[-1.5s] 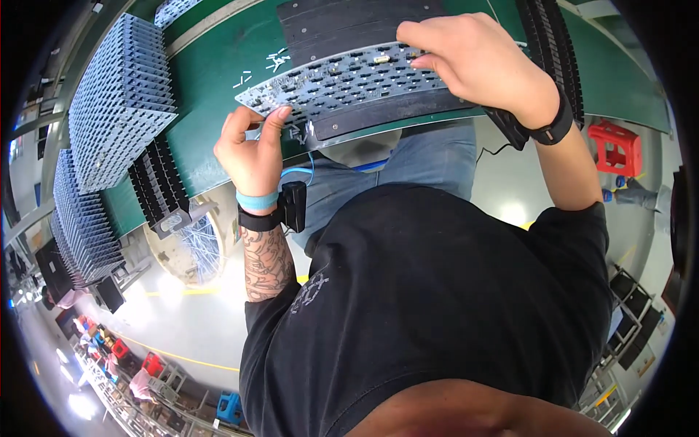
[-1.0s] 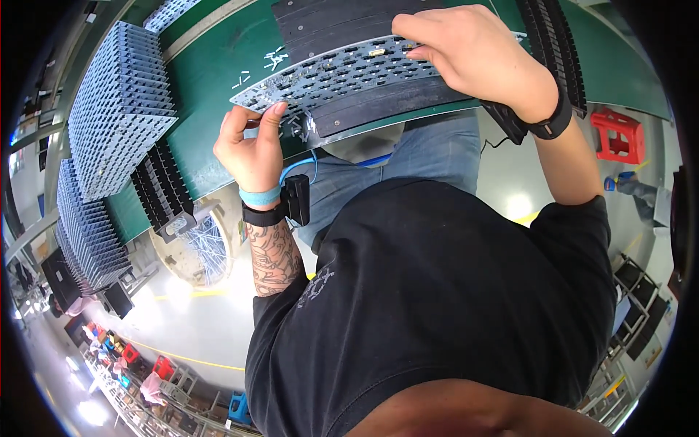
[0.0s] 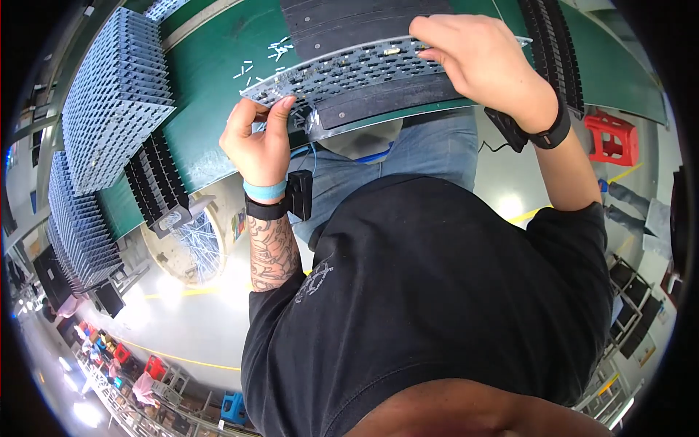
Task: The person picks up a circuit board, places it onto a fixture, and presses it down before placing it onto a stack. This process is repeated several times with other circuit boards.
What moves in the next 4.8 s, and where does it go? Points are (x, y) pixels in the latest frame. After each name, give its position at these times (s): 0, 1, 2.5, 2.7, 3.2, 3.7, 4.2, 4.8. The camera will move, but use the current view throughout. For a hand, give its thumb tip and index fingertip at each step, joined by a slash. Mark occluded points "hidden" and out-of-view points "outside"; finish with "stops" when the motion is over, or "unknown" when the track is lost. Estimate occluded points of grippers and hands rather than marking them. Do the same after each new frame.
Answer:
white perforated keyboard circuit board: (374, 64) (356, 42) outside outside (356, 48) (348, 69) (352, 94) (307, 106)
thin white circuit board edge strip: hidden (364, 79) (197, 273) hidden hidden hidden hidden hidden
left hand: (289, 96)/(272, 112) (286, 110)/(275, 115) (200, 299)/(207, 302) (181, 280)/(186, 292) (275, 95)/(242, 80) (279, 98)/(248, 89) (282, 109)/(252, 110) (286, 100)/(254, 116)
right hand: (427, 54)/(428, 39) (379, 21)/(392, 9) outside outside (377, 36)/(390, 16) (380, 53)/(393, 37) (383, 79)/(396, 69) (370, 66)/(391, 50)

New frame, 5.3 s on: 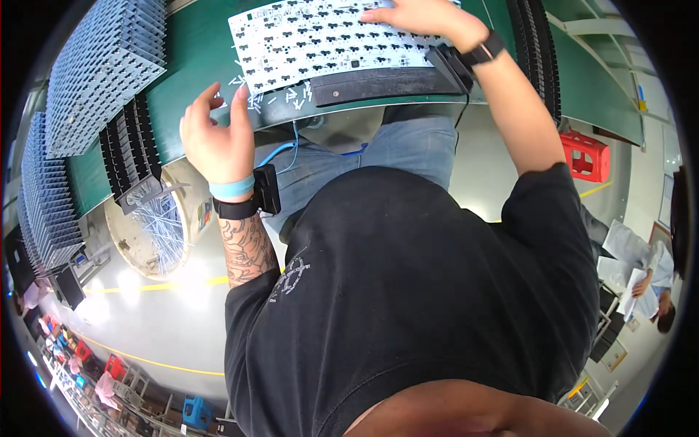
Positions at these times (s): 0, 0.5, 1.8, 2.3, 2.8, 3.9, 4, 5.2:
white perforated keyboard circuit board: (341, 38) outside outside stops
white perforated keyboard circuit board: hidden hidden (89, 99) (102, 102) outside (377, 10) (380, 8) outside
left hand: (248, 91)/(222, 88) (203, 113)/(202, 118) (106, 147)/(99, 129) (81, 143)/(71, 144) (97, 131)/(79, 149) (268, 41)/(247, 51) (268, 41)/(247, 51) (97, 255)/(98, 257)
right hand: (368, 15)/outside outside (176, 92)/(168, 66) (144, 98)/(154, 41) outside (471, 16)/outside (470, 10)/outside outside

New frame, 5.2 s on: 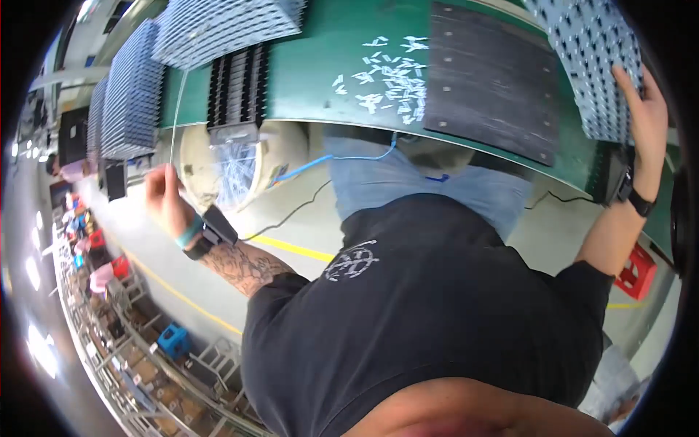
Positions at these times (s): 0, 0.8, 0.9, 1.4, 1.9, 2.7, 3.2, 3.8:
white perforated keyboard circuit board: (595, 55) (487, 64) (482, 65) (477, 64) (469, 48) outside outside outside
left hand: (171, 167)/(172, 170) (228, 136)/(217, 133) (296, 89)/(274, 75) (410, 57)/(377, 29) (397, 56)/(371, 38) (311, 80)/(308, 83) (307, 92)/(305, 97) (268, 87)/(265, 73)
right hand: (613, 64)/(616, 58) (495, 62)/(513, 58) (487, 60)/(504, 55) (512, 77)/(525, 66) (497, 54)/(508, 36) outside outside outside

